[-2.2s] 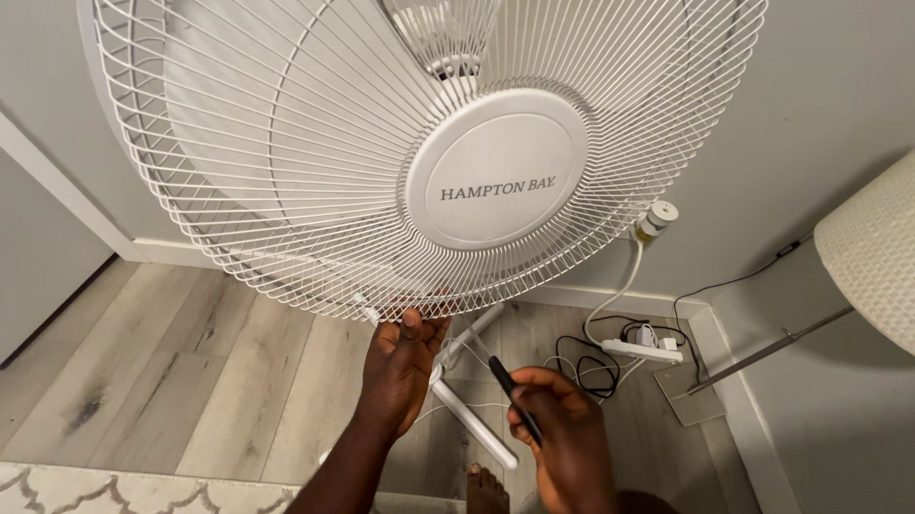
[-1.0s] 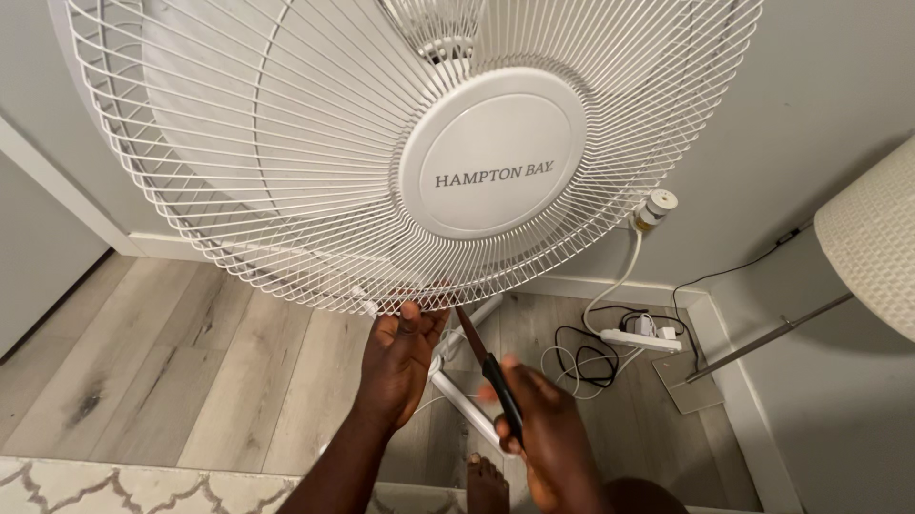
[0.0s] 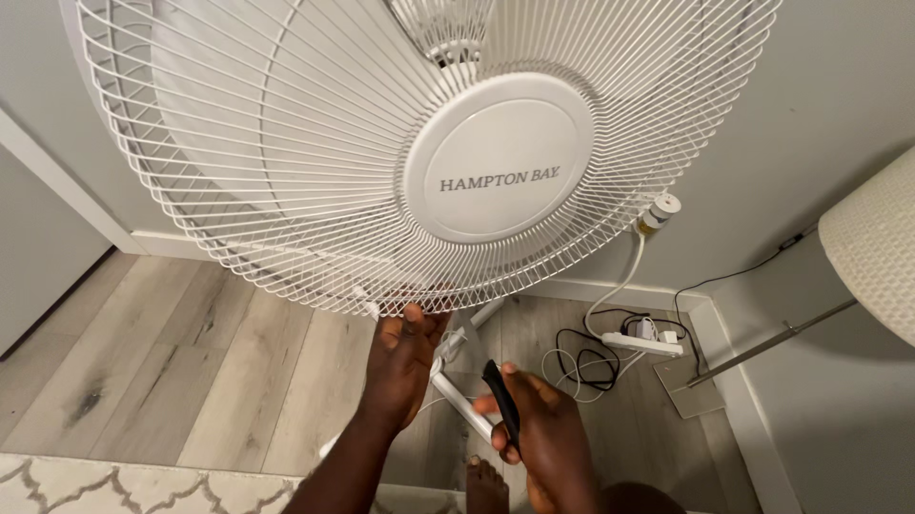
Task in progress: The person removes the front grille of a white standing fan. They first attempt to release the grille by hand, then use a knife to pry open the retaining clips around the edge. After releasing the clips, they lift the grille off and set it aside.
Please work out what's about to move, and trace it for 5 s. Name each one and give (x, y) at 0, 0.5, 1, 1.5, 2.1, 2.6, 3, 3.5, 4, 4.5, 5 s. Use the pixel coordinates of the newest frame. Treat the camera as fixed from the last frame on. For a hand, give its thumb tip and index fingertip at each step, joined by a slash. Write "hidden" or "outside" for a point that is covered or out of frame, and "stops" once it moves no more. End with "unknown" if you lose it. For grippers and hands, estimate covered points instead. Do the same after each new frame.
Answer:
left hand: (409, 309)/(443, 326) (409, 312)/(442, 332) (407, 306)/(430, 311) (403, 309)/(435, 292) (403, 307)/(433, 289) (402, 305)/(424, 279) (405, 307)/(426, 289) (401, 306)/(421, 277) (404, 306)/(430, 288) (402, 305)/(421, 280) (401, 307)/(418, 283)
right hand: (507, 373)/(493, 389) (513, 379)/(501, 378) (500, 375)/(495, 386) (498, 374)/(503, 374) (494, 375)/(497, 378) (501, 372)/(491, 372) (501, 369)/(484, 387) (493, 375)/(495, 374) (489, 371)/(489, 378) (494, 387)/(496, 364) (508, 369)/(503, 362)

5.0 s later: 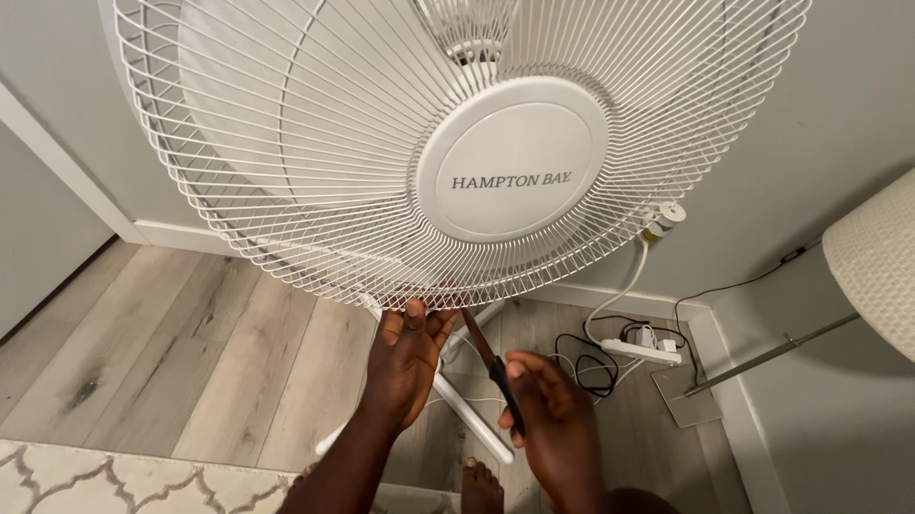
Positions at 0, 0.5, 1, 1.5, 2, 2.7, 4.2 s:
left hand: (410, 305)/(426, 282) (411, 305)/(428, 277) (412, 308)/(432, 285) (413, 309)/(433, 295) (412, 310)/(429, 286) (412, 308)/(437, 298) (412, 308)/(440, 311)
right hand: (513, 372)/(508, 364) (510, 366)/(493, 375) (498, 370)/(488, 378) (487, 379)/(498, 361) (491, 370)/(507, 358) (485, 386)/(481, 386) (487, 373)/(466, 371)

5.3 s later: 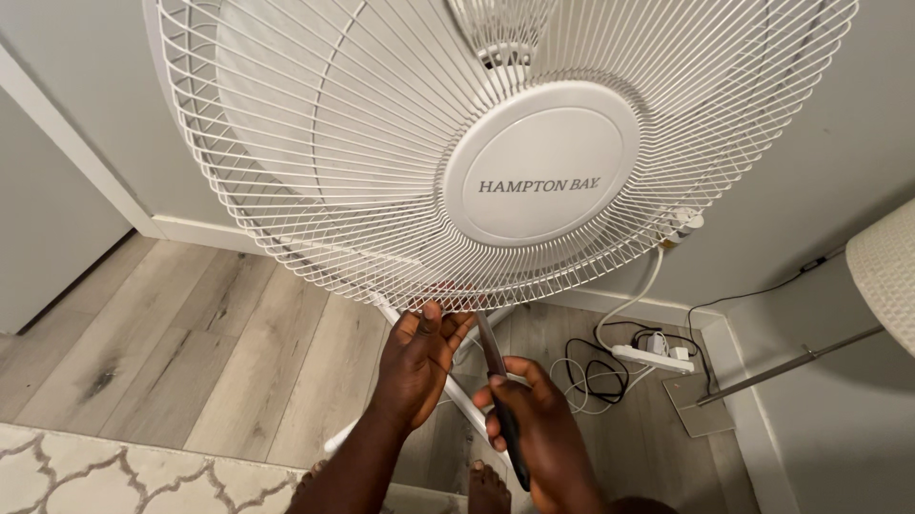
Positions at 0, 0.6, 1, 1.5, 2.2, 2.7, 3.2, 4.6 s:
black-handled knife: (497, 383) (507, 378) (511, 372) (508, 377) (509, 378) (512, 376) (513, 376) (519, 386)
left hand: (426, 304)/(453, 306) (428, 304)/(446, 308) (424, 304)/(450, 291) (422, 305)/(449, 292) (424, 303)/(453, 292) (425, 308)/(456, 304) (423, 307)/(444, 314) (407, 311)/(455, 328)
right hand: (500, 378)/(492, 372) (501, 396)/(519, 367) (518, 406)/(521, 374) (510, 398)/(512, 380) (518, 388)/(513, 382) (516, 388)/(520, 377) (515, 387)/(523, 379) (519, 403)/(516, 412)

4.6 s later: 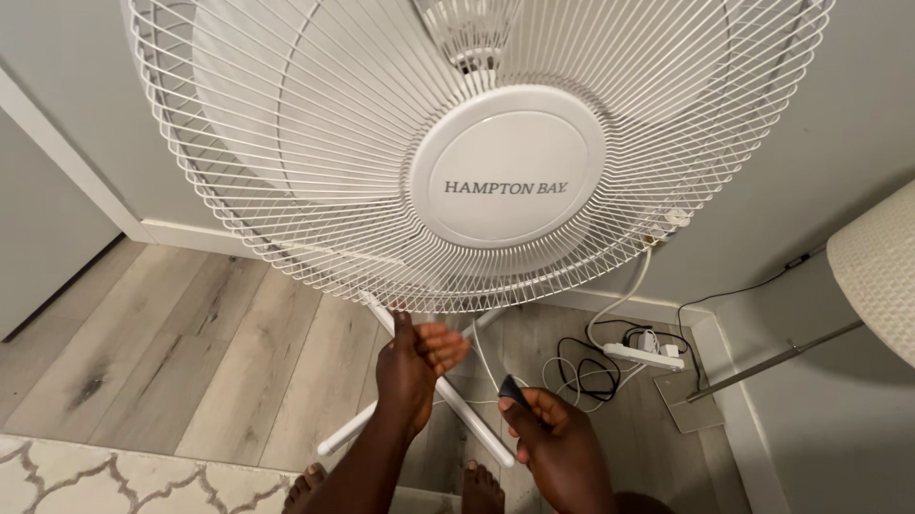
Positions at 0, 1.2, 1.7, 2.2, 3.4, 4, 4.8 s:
left hand: (395, 314)/(444, 330) (426, 338)/(469, 348) (430, 325)/(453, 336) (451, 318)/(458, 322) (448, 315)/(450, 328) (454, 319)/(444, 337) (448, 309)/(449, 326)
right hand: (507, 403)/(505, 413) (493, 371)/(471, 365) (490, 374)/(481, 378) (501, 369)/(486, 371) stops

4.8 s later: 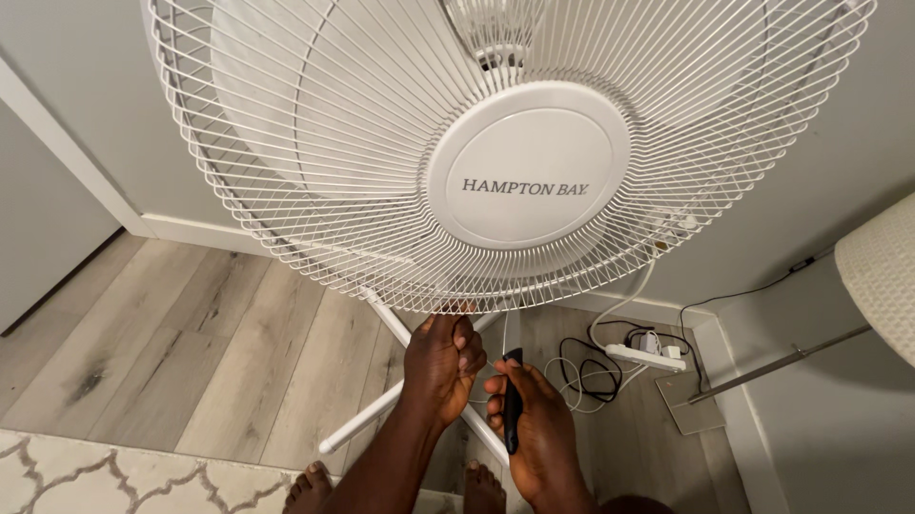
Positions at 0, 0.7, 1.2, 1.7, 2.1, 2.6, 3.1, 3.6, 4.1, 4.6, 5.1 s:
black-handled knife: (512, 370) (527, 352) (537, 331) (537, 334) (537, 331) (535, 332) (536, 332) (538, 332) (542, 354) (500, 410) (509, 411)
left hand: (457, 307)/(458, 324) (465, 309)/(461, 320) (457, 313)/(451, 331) (461, 315)/(460, 323) (459, 315)/(465, 325) (437, 329)/(450, 341) (423, 312)/(435, 334) (435, 312)/(447, 327) (417, 316)/(460, 324) (430, 341)/(470, 362) (476, 356)/(516, 372)
right hand: (515, 366)/(496, 368) (536, 347)/(518, 341) (554, 314)/(526, 303) (557, 313)/(527, 299) (557, 311)/(527, 299) (554, 314)/(527, 303) (554, 313)/(526, 300) (553, 312)/(526, 302) (541, 348)/(534, 349) (497, 403)/(495, 412) (512, 406)/(506, 407)

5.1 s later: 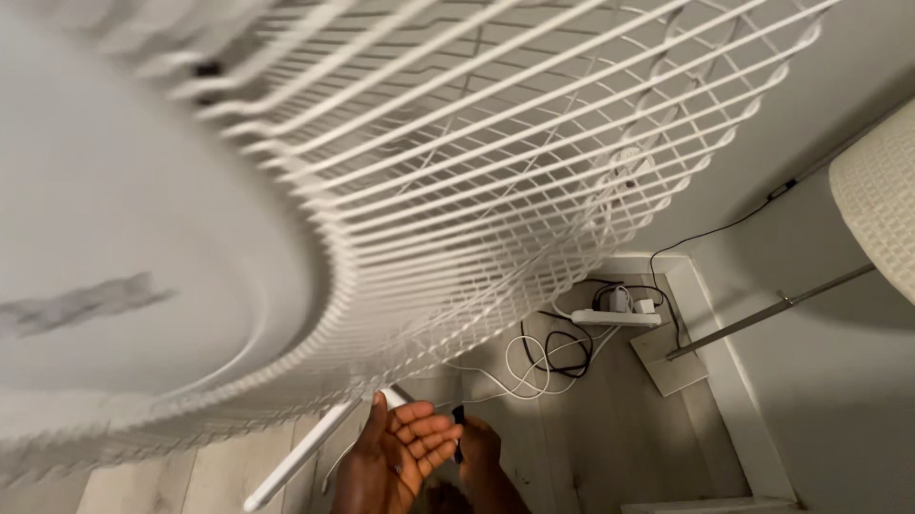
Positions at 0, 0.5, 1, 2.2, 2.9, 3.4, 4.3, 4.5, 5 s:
black-handled knife: (459, 418) (455, 409) (451, 396) outside outside outside hidden hidden hidden
small metal screw: (397, 470) (393, 461) (366, 479) outside hidden hidden hidden hidden hidden
left hand: (373, 396)/(429, 410) (368, 403)/(424, 397) (345, 403)/(405, 418) outside outside outside/(56, 431) outside/(83, 448) outside/(103, 448) (3, 501)/(215, 434)
right hand: (459, 416)/(454, 416) (458, 412)/(460, 401) (460, 387)/(455, 395) (354, 403)/(427, 337) unknown

